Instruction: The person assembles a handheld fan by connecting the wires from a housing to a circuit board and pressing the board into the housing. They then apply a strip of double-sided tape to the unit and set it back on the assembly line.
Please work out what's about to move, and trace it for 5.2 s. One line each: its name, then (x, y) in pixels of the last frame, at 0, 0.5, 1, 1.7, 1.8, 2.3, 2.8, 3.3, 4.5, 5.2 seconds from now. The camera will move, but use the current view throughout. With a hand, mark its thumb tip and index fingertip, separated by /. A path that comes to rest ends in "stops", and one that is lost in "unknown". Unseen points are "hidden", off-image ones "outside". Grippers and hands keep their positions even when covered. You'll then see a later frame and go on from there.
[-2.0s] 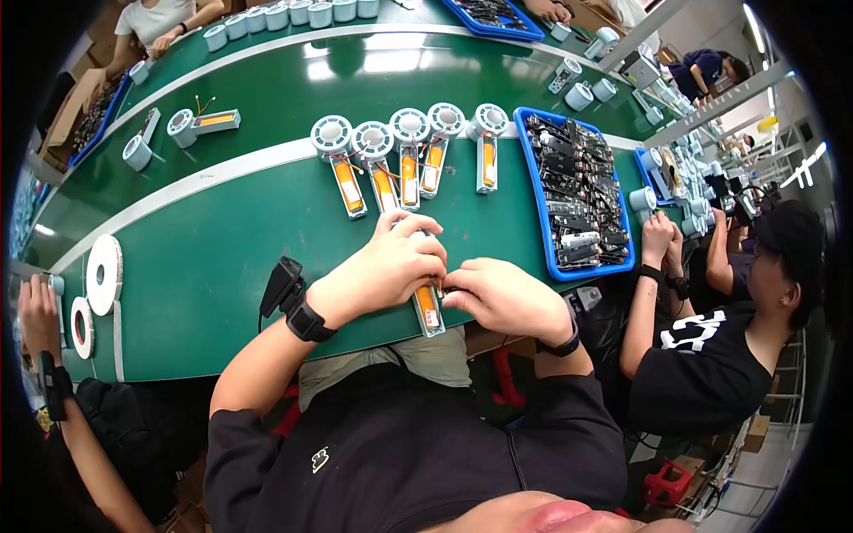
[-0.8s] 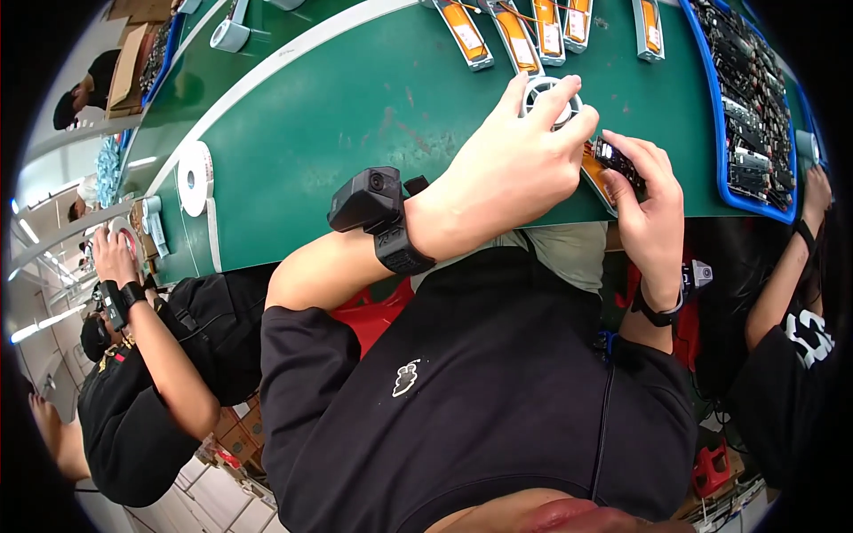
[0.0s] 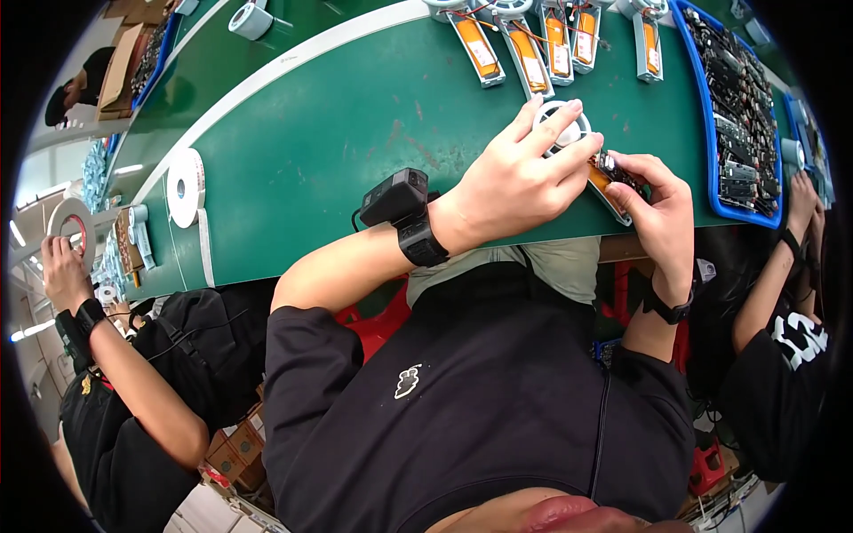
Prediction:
light blue handheld fan housing: (581, 151) (590, 144) (591, 147) (600, 159) (594, 160) (686, 85) outside hidden hidden hidden
black circuit board: (620, 173) (624, 178) (602, 196) (619, 192) (613, 184) (767, 114) hidden hidden hidden hidden
light blue handheld fan housing: outside outside outside outside outside outside outside outside (520, 139) (520, 139)
black circuit board: hidden hidden hidden hidden hidden hidden hidden hidden (578, 233) (530, 188)
left hand: (566, 176)/(573, 162) (573, 165)/(581, 145) (573, 173)/(573, 162) (574, 173)/(577, 161) (568, 174)/(571, 165) (673, 106)/(686, 102) outside outside (535, 217)/(563, 185) (517, 189)/(533, 146)
right hand: (610, 185)/(610, 154) (619, 173)/(620, 143) (607, 180)/(616, 149) (623, 188)/(612, 165) (622, 185)/(611, 168) (708, 193)/(654, 172) (665, 172)/(629, 171) (667, 175)/(642, 174) (591, 216)/(617, 190) (539, 180)/(540, 168)

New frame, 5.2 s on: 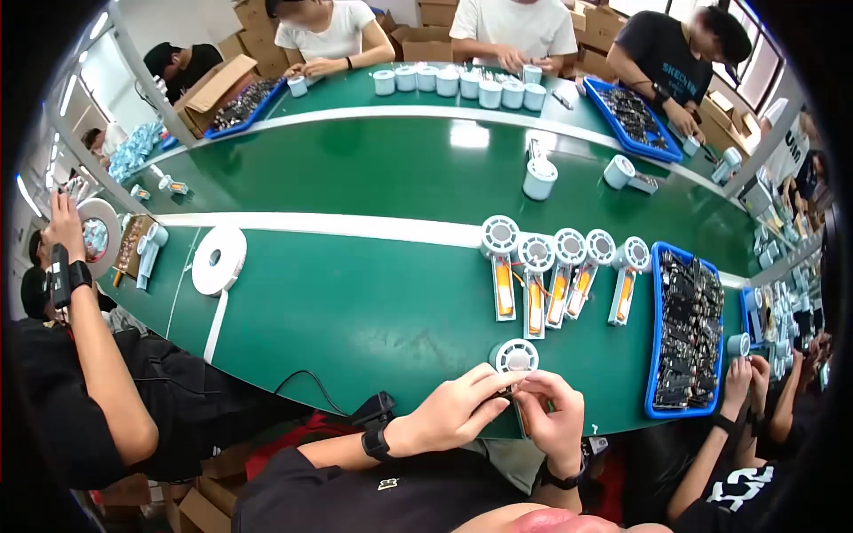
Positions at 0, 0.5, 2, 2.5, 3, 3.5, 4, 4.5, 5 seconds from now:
black circuit board: (510, 392) (495, 377) (478, 387) (473, 383) (500, 383) (498, 377) (498, 379) stops
left hand: (501, 391)/(522, 362) (502, 381)/(516, 356) (487, 397)/(495, 380) (480, 390)/(488, 376) (508, 398)/(514, 375) (512, 395)/(513, 373) stops
right hand: (518, 386)/(522, 378) (520, 374)/(525, 369) (500, 386)/(507, 381) (498, 392)/(507, 388) (518, 382)/(517, 378) (519, 377)/(516, 370) (523, 378)/(519, 372) (524, 374)/(523, 366) (524, 375)/(523, 366)

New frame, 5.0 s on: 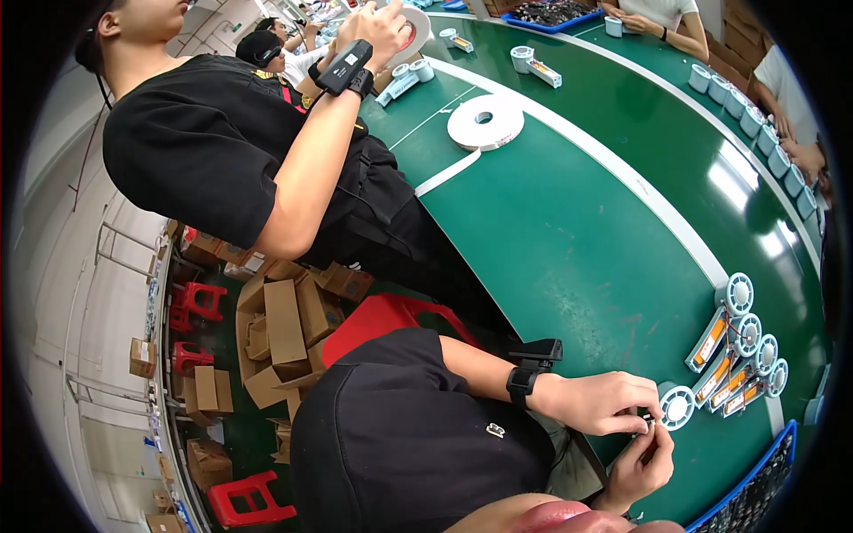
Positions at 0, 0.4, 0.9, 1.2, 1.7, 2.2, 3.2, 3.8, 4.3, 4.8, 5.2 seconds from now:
black circuit board: (640, 417) (639, 415) (642, 420) (633, 403) (634, 408) (637, 426) (632, 406) (632, 400) (644, 410) (637, 408) (645, 393)
left hand: (638, 431)/(652, 419) (639, 431)/(650, 418) (640, 435)/(656, 426) (627, 419)/(654, 409) (631, 421)/(660, 405) (637, 441)/(658, 427) (623, 420)/(646, 415) (626, 413)/(653, 394) (633, 412)/(663, 404) (628, 413)/(658, 404) (634, 405)/(658, 400)
right hand: (649, 427)/(656, 421) (651, 424)/(655, 422) (654, 429)/(658, 422) (647, 416)/(651, 410) (645, 422)/(650, 421) (645, 446)/(651, 441) (637, 447)/(647, 453) (652, 432)/(666, 424) (655, 416)/(663, 410) (645, 418)/(654, 409) (645, 413)/(655, 402)

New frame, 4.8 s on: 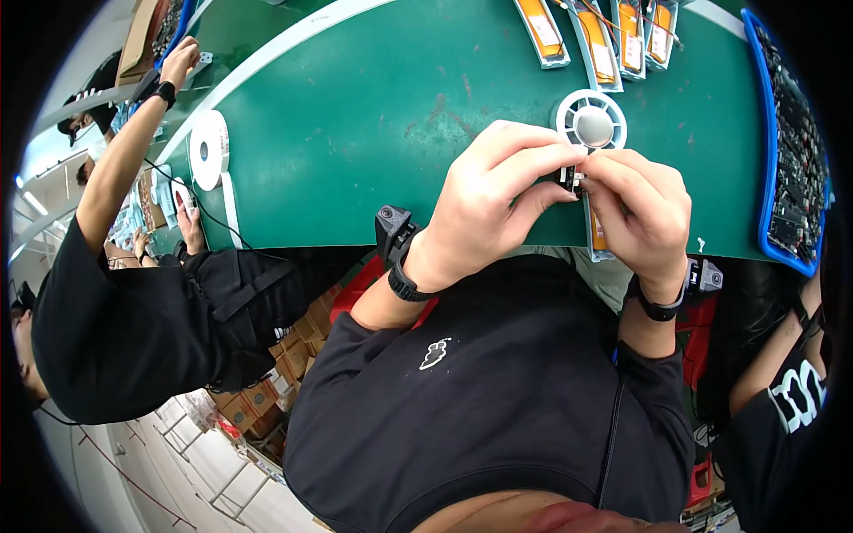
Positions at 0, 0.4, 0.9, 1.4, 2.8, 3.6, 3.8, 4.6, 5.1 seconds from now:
black circuit board: (564, 177) (551, 157) (554, 149) (571, 192) (571, 166) (534, 221) (541, 198) (562, 183) (526, 202)
left hand: (562, 191)/(579, 152) (557, 177)/(571, 150) (547, 163)/(555, 130) (554, 205)/(582, 177) (595, 190)/(602, 161) (551, 223)/(557, 187) (544, 202)/(553, 175) (568, 195)/(582, 158) (514, 169)/(525, 144)
right hand: (589, 173)/(584, 159) (580, 172)/(573, 154) (583, 187)/(583, 174) (597, 186)/(602, 175) (610, 163)/(611, 160) (589, 212)/(589, 191) (576, 204)/(581, 193) (589, 179)/(592, 175) (547, 177)/(559, 181)

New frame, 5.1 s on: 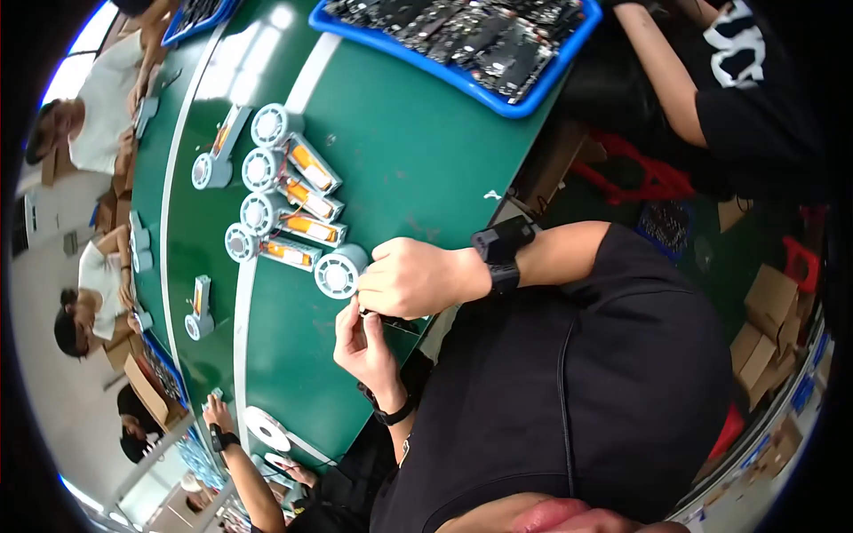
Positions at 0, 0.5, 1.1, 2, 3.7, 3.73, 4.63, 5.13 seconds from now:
light blue handheld fan housing: (349, 276) (349, 276) (349, 276) (398, 270) (357, 253) (358, 254) (259, 271) (198, 243)
black circuit board: (389, 320) (395, 322) (391, 340) (423, 245) (389, 242) (390, 244) (256, 267) (211, 256)
light blue handheld fan housing: (200, 313) (200, 313) (200, 313) (200, 313) (200, 313) (200, 313) (200, 313) (224, 138)
left hand: (371, 311)/(362, 294) (355, 316)/(351, 296) (365, 321)/(362, 300) (410, 267)/(400, 258) (370, 278)/(361, 267) (373, 280)/(363, 268) (268, 288)/(264, 288) (230, 153)/(204, 149)
right hand: (376, 304)/(382, 298) (373, 297)/(371, 286) (367, 298)/(363, 290) (446, 244)/(437, 228) (395, 242)/(370, 233) (394, 244)/(371, 235) (416, 199)/(407, 208) (414, 212)/(417, 226)

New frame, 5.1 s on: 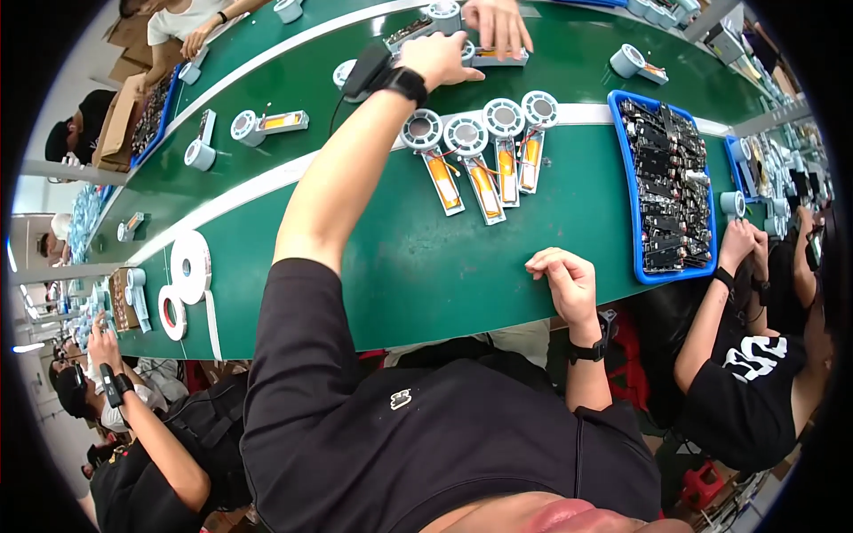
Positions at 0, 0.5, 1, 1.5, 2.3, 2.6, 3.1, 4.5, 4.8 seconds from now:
black circuit board: (445, 112) (420, 62) hidden hidden hidden hidden hidden hidden hidden
light blue handheld fan housing: (477, 55) (405, 234) (470, 245) stops
black circuit board: hidden hidden (674, 133) (397, 285) (458, 276) (457, 268) (422, 258) (458, 267) (458, 273)
left hand: (467, 66)/(454, 38) (379, 242)/(393, 204) (398, 269)/(411, 238) (411, 287)/(406, 266) (476, 279)/(472, 263) (475, 272)/(467, 259) (453, 257)/(448, 252) (461, 278)/(464, 255) (466, 283)/(464, 259)
right hand: (547, 259)/(533, 266) (651, 193)/(646, 183) (667, 129)/(668, 118) (478, 300)/(476, 270) (497, 274)/(491, 265) (495, 266)/(491, 250) (457, 264)/(455, 245) (467, 260)/(469, 257) (471, 262)/(473, 258)

